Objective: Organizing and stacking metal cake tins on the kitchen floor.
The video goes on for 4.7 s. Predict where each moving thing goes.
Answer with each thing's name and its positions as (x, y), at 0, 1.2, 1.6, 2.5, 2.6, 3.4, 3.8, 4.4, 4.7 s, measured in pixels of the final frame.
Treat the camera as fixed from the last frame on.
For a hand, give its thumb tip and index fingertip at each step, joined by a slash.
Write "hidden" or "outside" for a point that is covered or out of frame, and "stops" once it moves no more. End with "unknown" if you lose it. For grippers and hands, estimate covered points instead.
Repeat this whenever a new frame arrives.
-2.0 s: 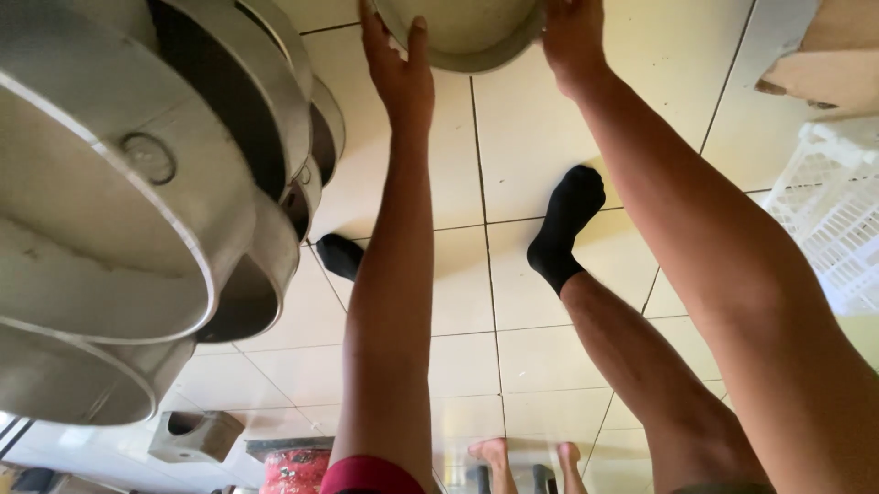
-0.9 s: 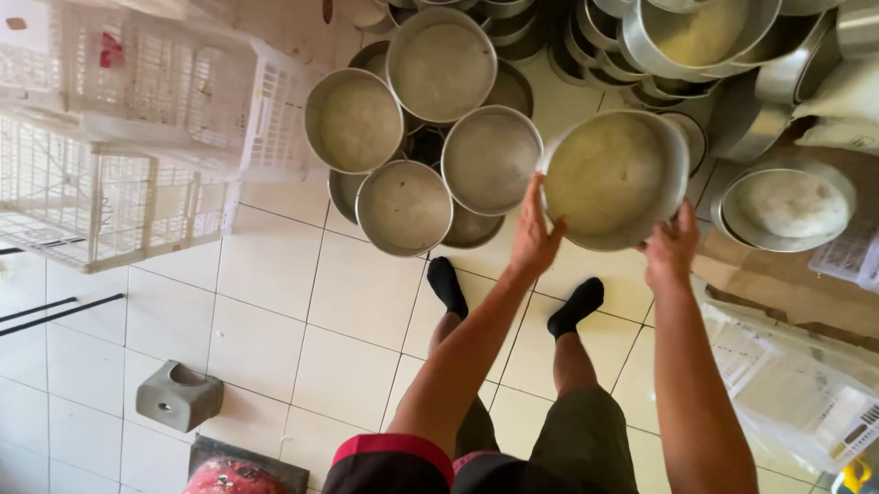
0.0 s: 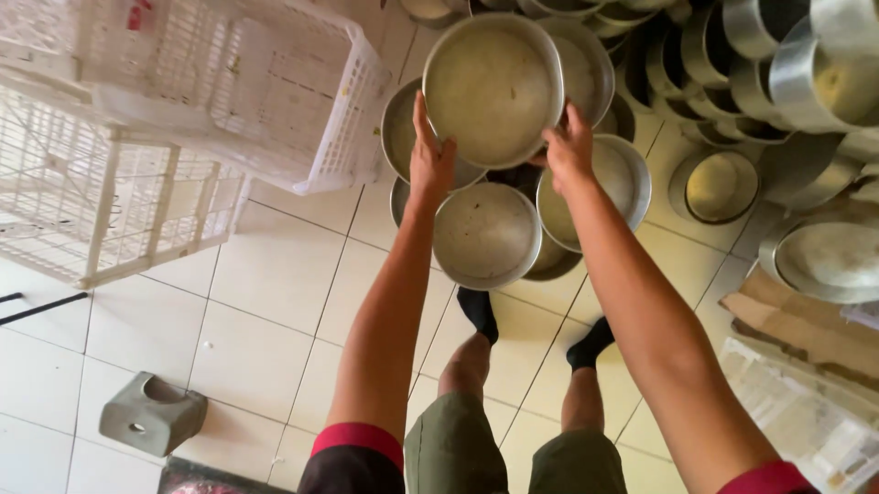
round metal cake tin: (493, 91) (482, 121) stops
round metal cake tin with brown stain: (831, 257) (831, 257) (831, 257) (831, 257) (831, 257) (844, 264) (839, 268) (691, 236) (514, 247)
left hand: (451, 142)/(416, 94) (455, 126)/(402, 99) (583, 174)/(557, 138) (769, 256)/(762, 227) (788, 244)/(775, 215) (787, 248)/(793, 215) (802, 251)/(805, 222) (651, 257)/(624, 214) (476, 269)/(450, 242)
right hand: (543, 133)/(552, 100) (579, 134)/(602, 111) (708, 227)/(734, 210) (816, 330)/(831, 325) (817, 321)/(837, 318) (858, 300)/(877, 293) (845, 300)/(840, 292) (751, 255)/(749, 231) (570, 244)/(575, 214)

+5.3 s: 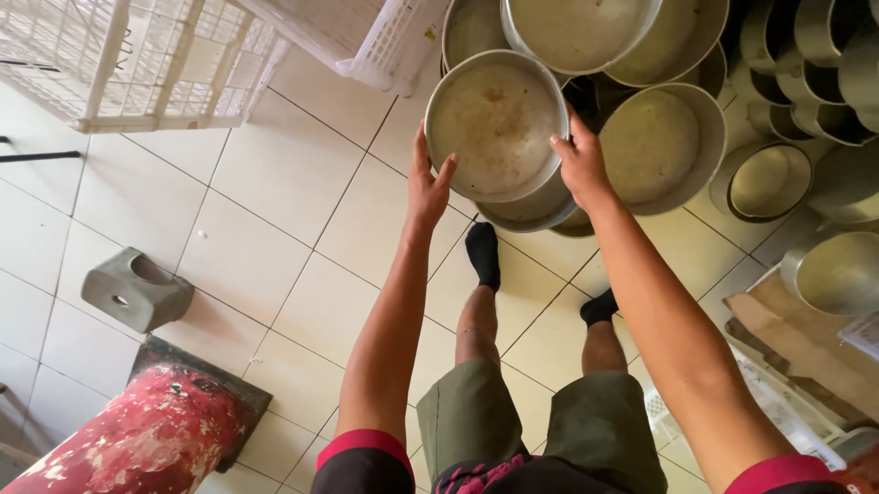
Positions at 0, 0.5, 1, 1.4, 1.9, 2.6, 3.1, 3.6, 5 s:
round metal cake tin with brown stain: (497, 126) (489, 123) (487, 113) (489, 111) (461, 131) stops
round metal cake tin: (838, 272) (838, 272) (838, 272) (838, 272) (838, 272) (838, 272) (838, 272) (789, 284) (669, 139)
left hand: (453, 157)/(424, 119) (449, 158)/(419, 134) (439, 160)/(423, 147) (451, 155)/(429, 150) (601, 196)/(573, 154) (761, 287)/(767, 255) (758, 260)/(751, 235) (752, 263)/(744, 236) (617, 160)/(588, 120)
right hand: (552, 137)/(556, 101) (547, 110)/(544, 75) (550, 121)/(560, 92) (554, 122)/(565, 97) (675, 203)/(710, 177) (803, 335)/(832, 334) (800, 315)/(823, 313) unknown

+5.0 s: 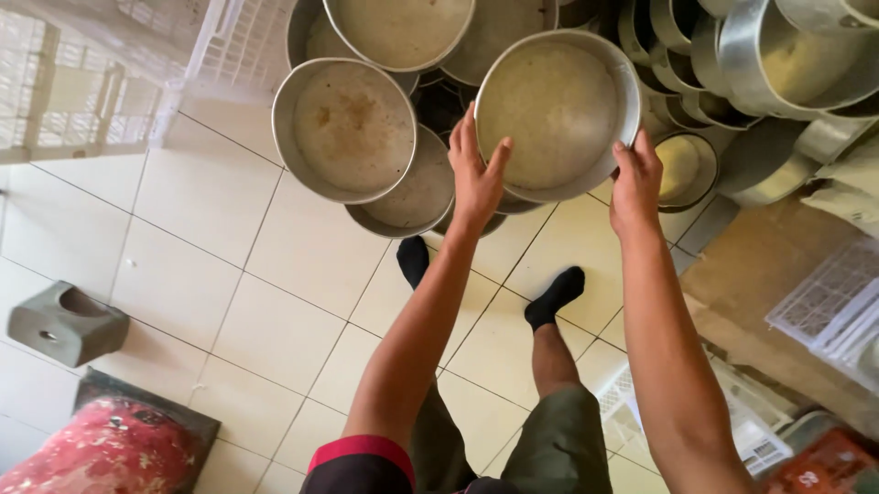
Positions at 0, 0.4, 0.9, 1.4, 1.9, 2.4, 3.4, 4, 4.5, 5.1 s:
round metal cake tin: (556, 115) (537, 89) (536, 84) (539, 81) (543, 135) stops
small round metal cake tin: (683, 170) (683, 170) (683, 170) (683, 170) (683, 170) (683, 170) (640, 218) (638, 215) (637, 214) (676, 229)
left hand: (510, 143)/(473, 102) (488, 116)/(454, 79) (489, 103)/(460, 74) (489, 100)/(456, 75) (521, 227)/(493, 185) (608, 269)/(604, 236) (615, 196)/(620, 178) (614, 189)/(615, 187) unknown
right hand: (618, 145)/(629, 114) (600, 117)/(607, 85) (599, 105)/(610, 74) (595, 104)/(609, 73) (621, 206)/(642, 180) (690, 276)/(701, 263) (642, 235)/(642, 239) (643, 230)/(646, 223) (646, 233)/(645, 229) (701, 254)/(709, 246)

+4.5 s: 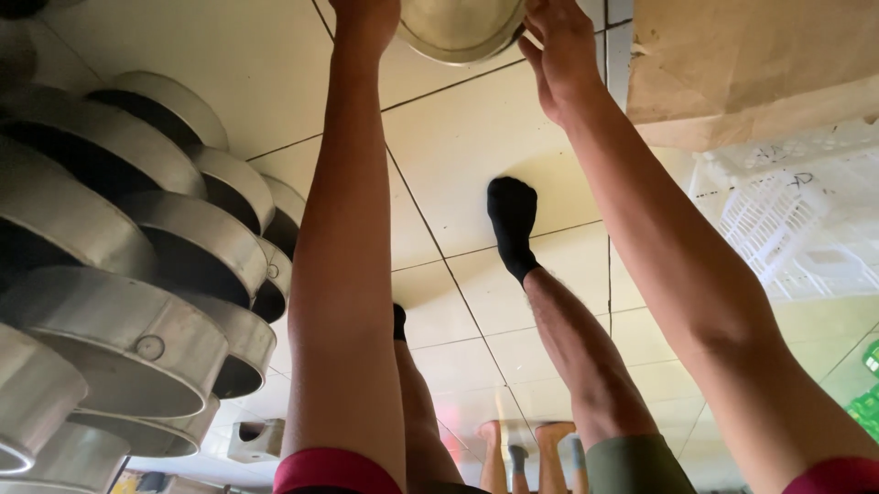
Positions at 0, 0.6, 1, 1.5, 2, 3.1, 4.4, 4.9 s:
small round metal cake tin: (460, 19) (490, 52) (457, 232) outside outside (156, 437) (221, 417) (221, 417)
right hand: (532, 10)/outside (587, 65)/outside (579, 264)/(638, 160) outside outside/(176, 485) (151, 485)/(113, 450) (284, 460)/(255, 430) (619, 362)/(650, 318)

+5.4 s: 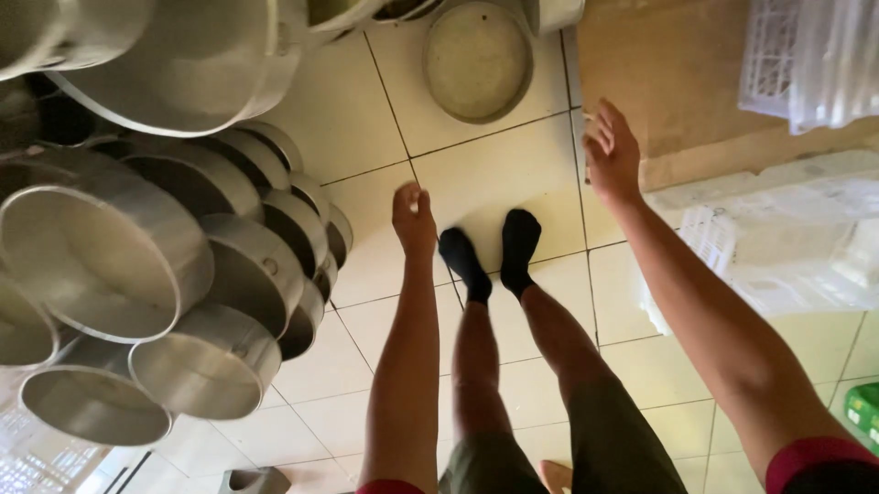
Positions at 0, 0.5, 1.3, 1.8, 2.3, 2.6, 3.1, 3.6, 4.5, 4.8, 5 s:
round metal cake tin with dark spot: (478, 62) (478, 62) (494, 129) (497, 192) (511, 425) outside outside outside outside outside outside
left hand: (425, 194)/(417, 187) (446, 108)/(421, 91) (464, 152)/(434, 131) (443, 243)/(391, 206) outside outside outside outside outside outside outside
right hand: (587, 143)/(602, 106) (539, 107)/(546, 77) (544, 148)/(548, 118) (581, 222)/(590, 171) (695, 490)/(724, 382) outside/(673, 485) outside outside outside outside outside

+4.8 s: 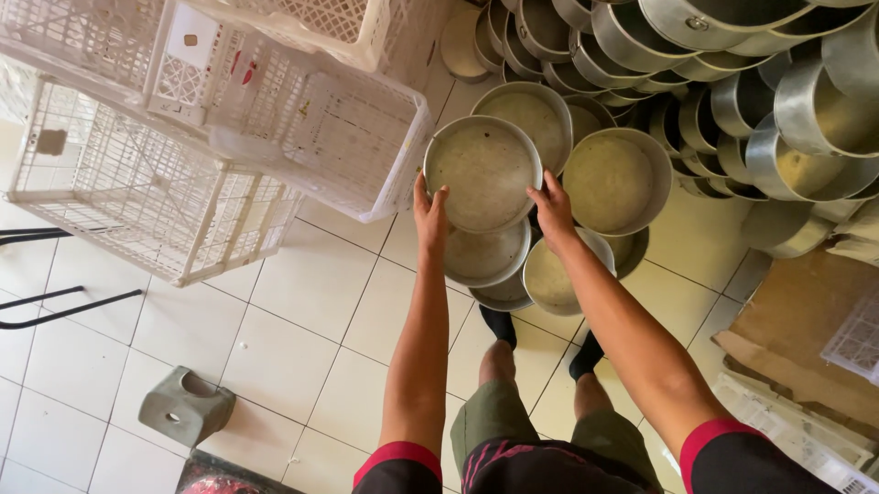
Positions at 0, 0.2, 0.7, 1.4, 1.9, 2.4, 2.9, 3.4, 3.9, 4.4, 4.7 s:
left hand: (443, 188)/(427, 166) (444, 187)/(424, 168) (469, 217)/(429, 198) (643, 316)/(630, 285) (725, 364)/(719, 333) (762, 311)/(751, 280) outside outside outside outside outside
right hand: (528, 189)/(531, 166) (527, 189)/(533, 162) (568, 218)/(585, 191) (722, 341)/(744, 327) (793, 394)/(821, 381) (819, 366)/(840, 356) outside outside outside outside outside

